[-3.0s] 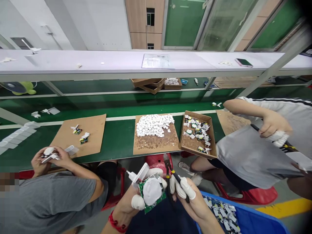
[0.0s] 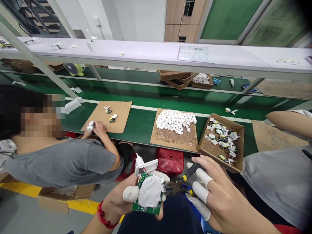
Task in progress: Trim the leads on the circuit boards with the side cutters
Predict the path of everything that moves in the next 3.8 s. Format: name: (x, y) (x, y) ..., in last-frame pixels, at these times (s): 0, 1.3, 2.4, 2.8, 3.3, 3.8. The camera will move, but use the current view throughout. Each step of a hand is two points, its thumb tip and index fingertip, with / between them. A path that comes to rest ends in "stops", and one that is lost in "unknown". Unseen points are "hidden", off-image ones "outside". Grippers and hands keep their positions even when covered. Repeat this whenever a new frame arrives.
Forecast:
green circuit board with white plug: (149, 192) (156, 201) (148, 189) (153, 190) (150, 191) (148, 188)
left hand: (136, 194)/(166, 179) (146, 203)/(170, 190) (130, 176)/(164, 191) (142, 178)/(168, 188) (148, 174)/(166, 187) (135, 191)/(165, 171)
right hand: (194, 190)/(196, 194) (199, 208)/(206, 204) (195, 187)/(198, 187) (196, 190)/(203, 192) (198, 193)/(209, 199) (194, 191)/(197, 194)

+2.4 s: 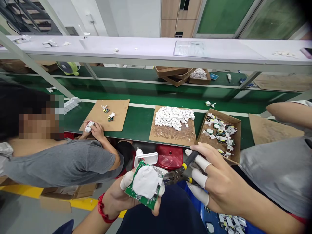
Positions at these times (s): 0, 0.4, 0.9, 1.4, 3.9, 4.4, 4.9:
green circuit board with white plug: (145, 183) (150, 184) (148, 185) (145, 183) hidden outside hidden
left hand: (127, 172)/(161, 185) (139, 173)/(165, 181) (145, 169)/(163, 181) (132, 185)/(162, 166) unknown
right hand: (191, 179)/(194, 180) (193, 182)/(200, 184) (195, 185)/(205, 190) (191, 183)/(194, 186) unknown

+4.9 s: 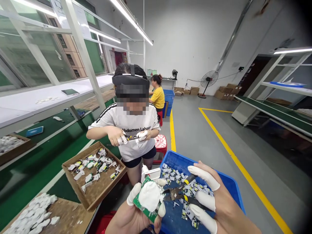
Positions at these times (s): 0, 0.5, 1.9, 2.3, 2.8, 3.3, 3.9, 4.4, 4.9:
green circuit board with white plug: (149, 197) (146, 195) (149, 190) (147, 187) (145, 183) (148, 186) (152, 196) (154, 205) (138, 216)
black and yellow side cutters: (180, 192) (175, 194) (177, 197) (175, 191) (172, 186) (173, 187) (183, 186) (170, 191) (173, 192)
left hand: (143, 184)/(162, 199) (139, 177)/(158, 195) (145, 176)/(159, 197) (142, 180)/(158, 181) (139, 177)/(155, 182) (141, 184)/(157, 180) (160, 208)/(160, 170) (162, 221)/(159, 183) (143, 231)/(145, 207)
right hand: (197, 202)/(192, 201) (189, 205)/(191, 208) (190, 210)/(194, 214) (185, 208)/(185, 210) (181, 198)/(183, 200) (181, 197)/(186, 202) (180, 196)/(178, 197) (162, 197)/(165, 200) (165, 194)/(166, 195)

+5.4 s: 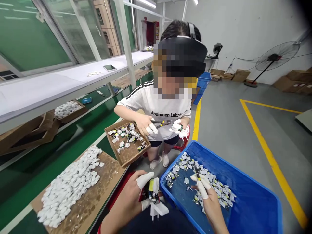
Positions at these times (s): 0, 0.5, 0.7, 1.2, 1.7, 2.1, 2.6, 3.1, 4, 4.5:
green circuit board with white plug: (153, 192) (165, 186) (167, 183) (166, 180) (164, 190) (164, 193) (161, 190) (160, 194) (149, 185) (162, 192)
black and yellow side cutters: (198, 175) (185, 216) (183, 219) (202, 191) (194, 201) (188, 195) (185, 191) (189, 197) (212, 188) (231, 192)
left hand: (149, 195)/(154, 176) (165, 190)/(170, 170) (171, 193)/(170, 169) (174, 189)/(164, 160) (173, 202)/(177, 169) (166, 200)/(164, 184) (169, 198)/(168, 173) (170, 210)/(171, 174) (154, 191)/(155, 165) (165, 199)/(166, 173)
right hand: (197, 182)/(192, 178) (196, 222)/(192, 212) (192, 216)/(190, 197) (209, 202)/(205, 197) (209, 212)/(204, 210) (205, 206)/(205, 207) (210, 200)/(204, 200) (209, 196)/(203, 200) (218, 197)/(218, 197) (224, 194)/(224, 201)

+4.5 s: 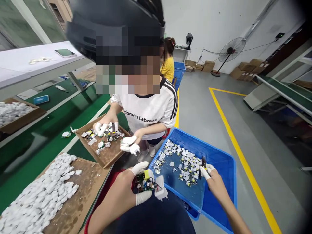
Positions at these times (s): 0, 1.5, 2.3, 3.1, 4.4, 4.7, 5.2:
green circuit board with white plug: (145, 183) (152, 189) (147, 184) (153, 187) (156, 189) (152, 187) (160, 193)
black and yellow side cutters: (204, 164) (202, 174) (174, 183) (163, 183) hidden hidden hidden
left hand: (148, 189)/(148, 164) (156, 194)/(151, 172) (152, 191)/(148, 169) (155, 199)/(150, 172) (160, 201)/(151, 172) (157, 196)/(145, 171) (163, 210)/(151, 178)
right hand: (199, 168)/(200, 174) (206, 191)/(191, 188) (181, 196)/(182, 196) (156, 184)/(151, 175) (155, 192)/(149, 186) (158, 184)/(153, 181) unknown

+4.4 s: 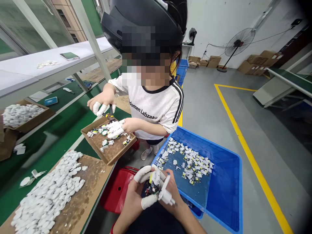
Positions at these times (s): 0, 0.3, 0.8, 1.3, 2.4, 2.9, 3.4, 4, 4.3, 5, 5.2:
green circuit board with white plug: (153, 185) (149, 183) (157, 189) (158, 193) (133, 185) (126, 186) (127, 183) (123, 185) stops
black and yellow side cutters: hidden hidden hidden hidden (168, 171) (163, 176) (155, 177) (154, 178) (157, 181) (156, 182) (153, 181)
left hand: (157, 196)/(149, 169) (154, 192)/(143, 167) (160, 205)/(149, 174) (160, 210)/(152, 177) (139, 191)/(131, 170) (133, 189)/(129, 166) (133, 186)/(129, 162) (133, 189)/(128, 159) (136, 195)/(135, 160) (136, 195)/(132, 161) (135, 194)/(132, 160)
right hand: (153, 188)/(148, 182) (157, 180)/(152, 177) unknown

